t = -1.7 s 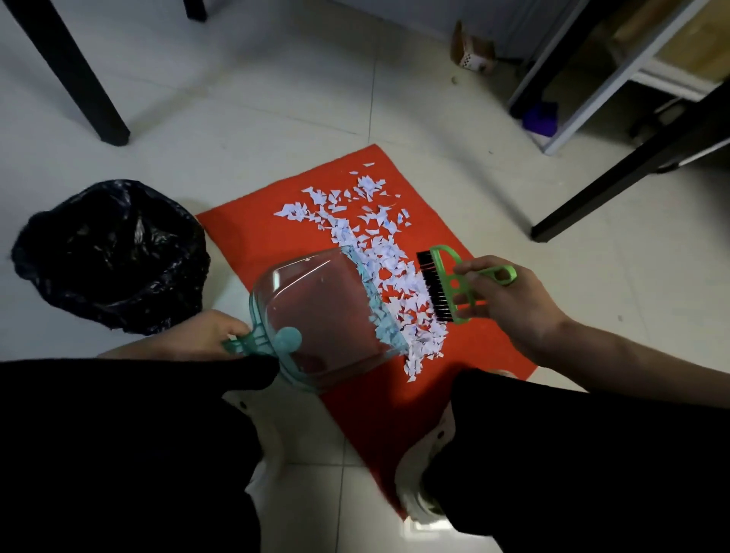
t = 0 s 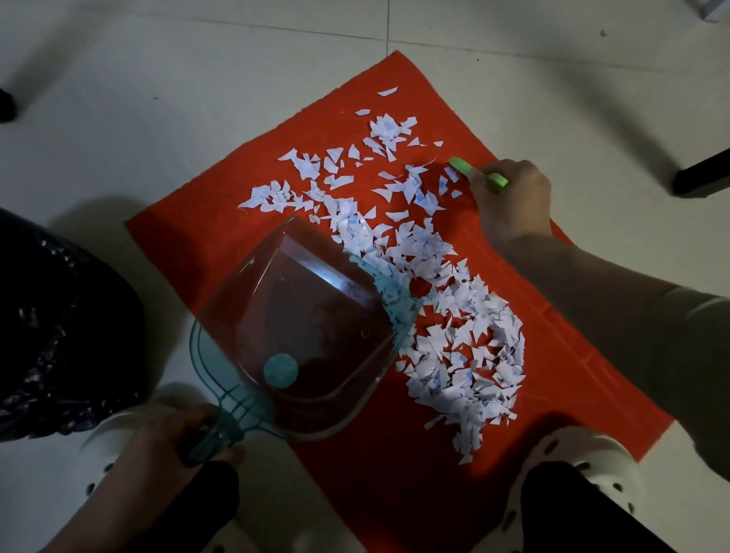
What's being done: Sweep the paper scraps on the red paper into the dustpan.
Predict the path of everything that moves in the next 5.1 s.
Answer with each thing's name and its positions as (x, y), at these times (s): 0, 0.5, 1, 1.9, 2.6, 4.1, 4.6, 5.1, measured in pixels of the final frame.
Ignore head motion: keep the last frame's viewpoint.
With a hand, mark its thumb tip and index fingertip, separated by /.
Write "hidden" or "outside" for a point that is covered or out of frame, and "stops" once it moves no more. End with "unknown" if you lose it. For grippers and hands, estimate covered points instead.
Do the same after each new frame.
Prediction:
green hand brush: (472, 173) (465, 170) (476, 166) (452, 187) (428, 168) (429, 151) (430, 150) (419, 137)
translucent teal dustpan: (302, 331) (301, 325) (299, 320) (293, 305) (285, 294) (274, 274) (273, 261) (268, 251)
white paper scraps: (424, 268) (424, 267) (426, 266) (425, 263) (423, 261) (417, 257) (419, 254) (415, 252)
left hand: (230, 450)/(229, 436) (235, 454)/(248, 406) (230, 446)/(224, 438) (258, 427)/(244, 421) (253, 426)/(238, 416) (249, 399)/(235, 396) (248, 385)/(240, 370) (246, 371)/(237, 362)
right hand: (478, 166)/(475, 172) (473, 165)/(467, 167) (487, 164)/(479, 168) (464, 178)/(454, 185) (435, 165)/(428, 170) (440, 139)/(436, 144) (444, 137)/(438, 141) (435, 120)/(426, 130)

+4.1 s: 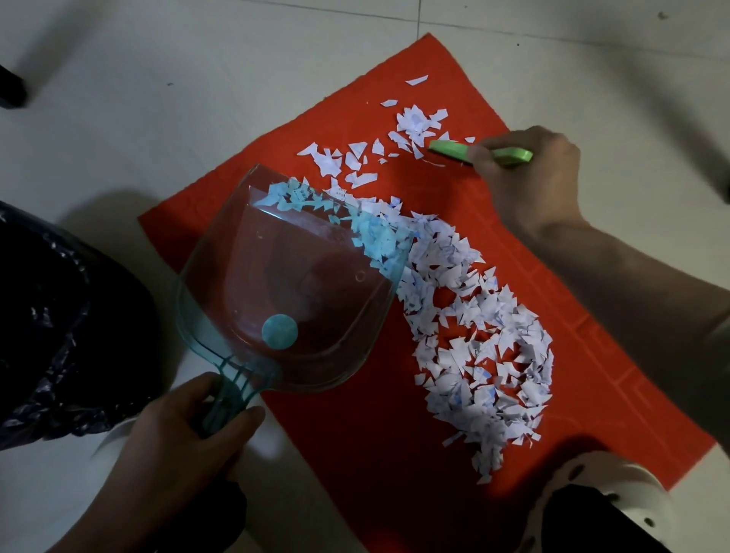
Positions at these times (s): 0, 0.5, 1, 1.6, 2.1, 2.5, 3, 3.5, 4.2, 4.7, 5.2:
green hand brush: (465, 153) (464, 150) (455, 136) (446, 124) (423, 64) (434, 82) (425, 83) (417, 103) (428, 109) (439, 109) (451, 116)
translucent teal dustpan: (292, 285) (291, 272) (287, 261) (279, 251) (276, 243) (268, 246) (269, 251) (262, 250) (262, 258) (265, 272) (264, 276)
left hand: (264, 419)/(250, 419) (263, 405)/(255, 394) (261, 391)/(252, 385) (257, 379)/(247, 380) (257, 369)/(247, 369) (251, 372)/(237, 374) (251, 375)/(232, 387) (244, 375)/(225, 385) (247, 382)/(226, 398) (247, 400)/(220, 418) (245, 404)/(219, 424)
right hand: (479, 141)/(473, 144) (483, 136)/(474, 140) (475, 119)/(463, 129) (464, 95)/(455, 109) (437, 48)/(432, 50) (452, 65)/(439, 72) (440, 63)/(427, 73) (427, 64)/(418, 81) (446, 96)/(430, 104) (454, 91)/(442, 96) (475, 96)/(460, 128)

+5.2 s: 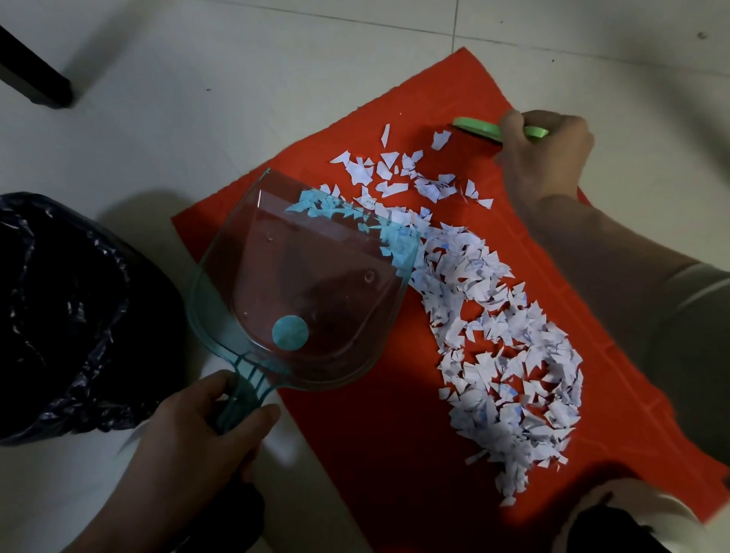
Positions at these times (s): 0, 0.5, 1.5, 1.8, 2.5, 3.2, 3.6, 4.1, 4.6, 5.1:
green hand brush: (492, 131) (464, 126) (470, 157) (489, 173) (487, 201) (460, 195) (443, 160) (447, 150) (418, 131) (410, 135)
translucent teal dustpan: (301, 284) (302, 283) (293, 291) (289, 299) (293, 315) (287, 312) (277, 297) (265, 281) (268, 282) (266, 287)
white paper scraps: (470, 290) (470, 289) (470, 293) (469, 295) (474, 308) (477, 318) (475, 313) (470, 305) stops
left hand: (278, 411)/(254, 431) (279, 411)/(258, 421) (271, 415)/(252, 427) (267, 425)/(244, 443) (268, 442)/(246, 455) (264, 439)/(249, 449) (260, 420)/(239, 431) (250, 406)/(234, 418) (255, 407)/(237, 406) (254, 410)/(234, 415)
right hand: (520, 113)/(500, 143) (482, 100)/(467, 115) (485, 135)/(472, 147) (510, 134)/(503, 156) (504, 176)/(498, 194) (473, 170)/(464, 181) (456, 140)/(445, 146) (462, 113)/(459, 131) (431, 107)/(424, 120) (422, 110)/(415, 122)

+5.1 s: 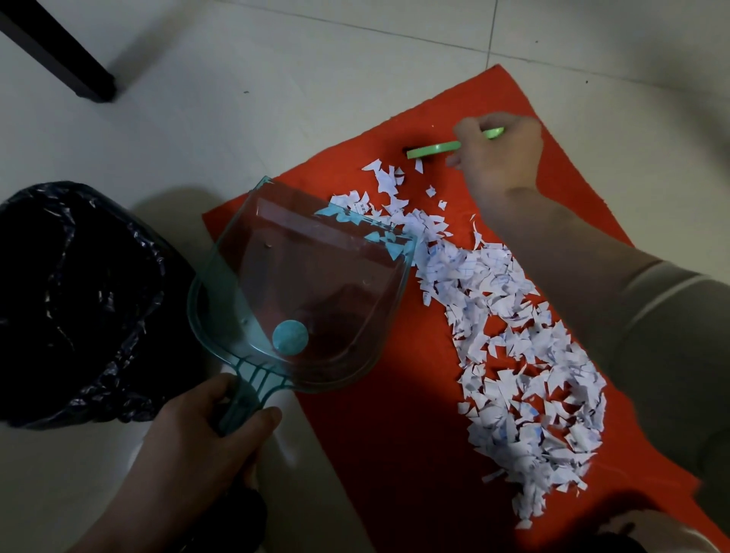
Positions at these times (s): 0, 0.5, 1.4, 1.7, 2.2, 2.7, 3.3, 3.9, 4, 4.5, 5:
green hand brush: (448, 147) (461, 165) (376, 183) (352, 197) (344, 199) (360, 205) (382, 217) (434, 215) (450, 214) (460, 217) (489, 226)
translucent teal dustpan: (299, 288) (294, 292) (293, 317) (294, 331) (294, 339) (291, 344) (295, 345) (297, 345) (294, 341) (289, 336) (296, 334)
white paper scraps: (497, 323) (496, 327) (491, 347) (489, 362) (485, 372) (483, 377) (485, 371) (504, 364) (505, 364) (505, 362) (511, 369)
left hand: (281, 411)/(262, 415) (276, 416)/(261, 414) (261, 450)/(255, 448) (255, 469)/(266, 438) (253, 475)/(265, 455) (248, 479)/(249, 485) (249, 483)/(246, 475) (253, 484)/(244, 491) (250, 481)/(243, 483) (256, 474)/(246, 467) (259, 468)/(251, 462)
right hand: (462, 124)/(454, 135) (473, 142)/(462, 151) (394, 166)/(380, 171) (369, 183)/(356, 187) (359, 182)/(346, 186) (370, 186)/(357, 190) (389, 197)/(378, 203) (437, 191)/(429, 198) (458, 180)/(446, 194) (465, 186)/(454, 200) (513, 199)/(500, 213)

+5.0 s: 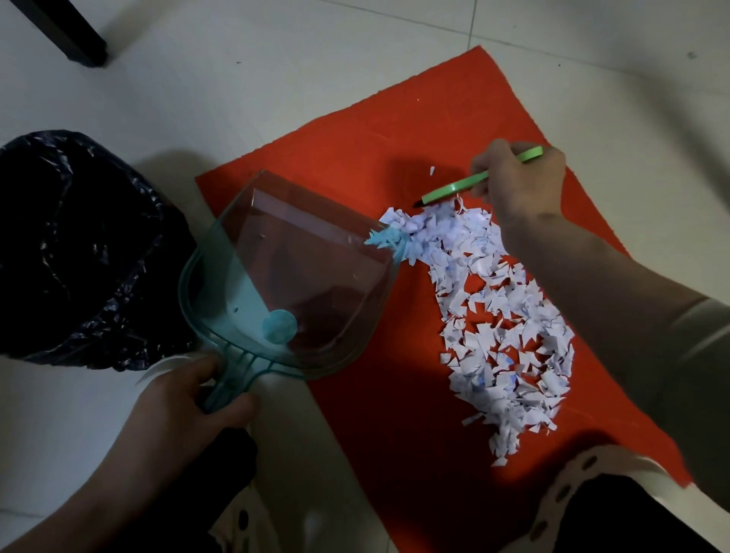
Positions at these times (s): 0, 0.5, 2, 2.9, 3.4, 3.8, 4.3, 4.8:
green hand brush: (469, 181) (473, 188) (429, 220) (471, 249) (468, 271) (479, 232) (459, 160) (483, 188)
translucent teal dustpan: (290, 278) (291, 275) (286, 263) (293, 268) (295, 273) (292, 275) (296, 277) (299, 276)
white paper scraps: (488, 314) (490, 315) (494, 343) (502, 332) (502, 337) (502, 323) (497, 317) (497, 318)
left hand: (254, 400)/(247, 390) (263, 399)/(253, 388) (263, 379)/(252, 392) (267, 382)/(255, 397) (267, 387)/(255, 403) (264, 389)/(251, 404) (269, 390)/(256, 402) (281, 387)/(263, 394)
right hand: (490, 155)/(478, 169) (488, 168)/(488, 174) (446, 209)/(431, 210) (487, 228)/(474, 233) (484, 255)/(466, 260) (497, 210)/(488, 219) (474, 150)/(479, 146) (500, 167)/(493, 181)

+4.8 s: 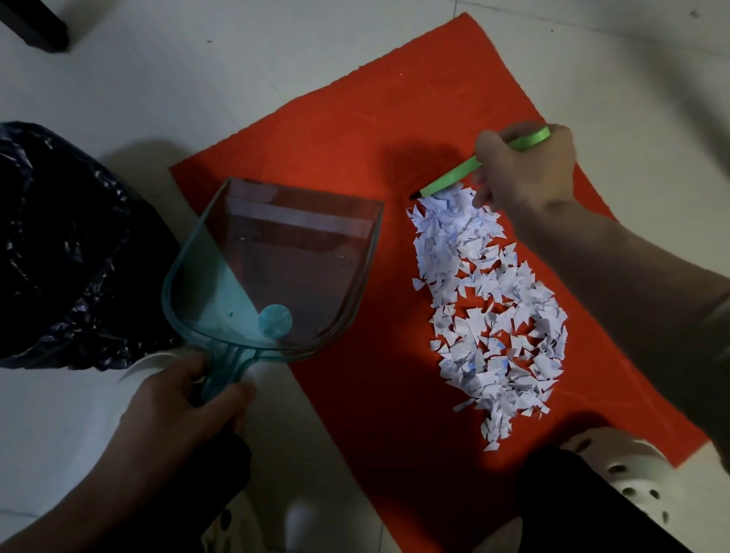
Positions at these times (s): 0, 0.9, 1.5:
green hand brush: (468, 166) (449, 178) (452, 197)
right hand: (485, 143)/(479, 159) (465, 161)/(452, 172) (466, 180)/(455, 193)

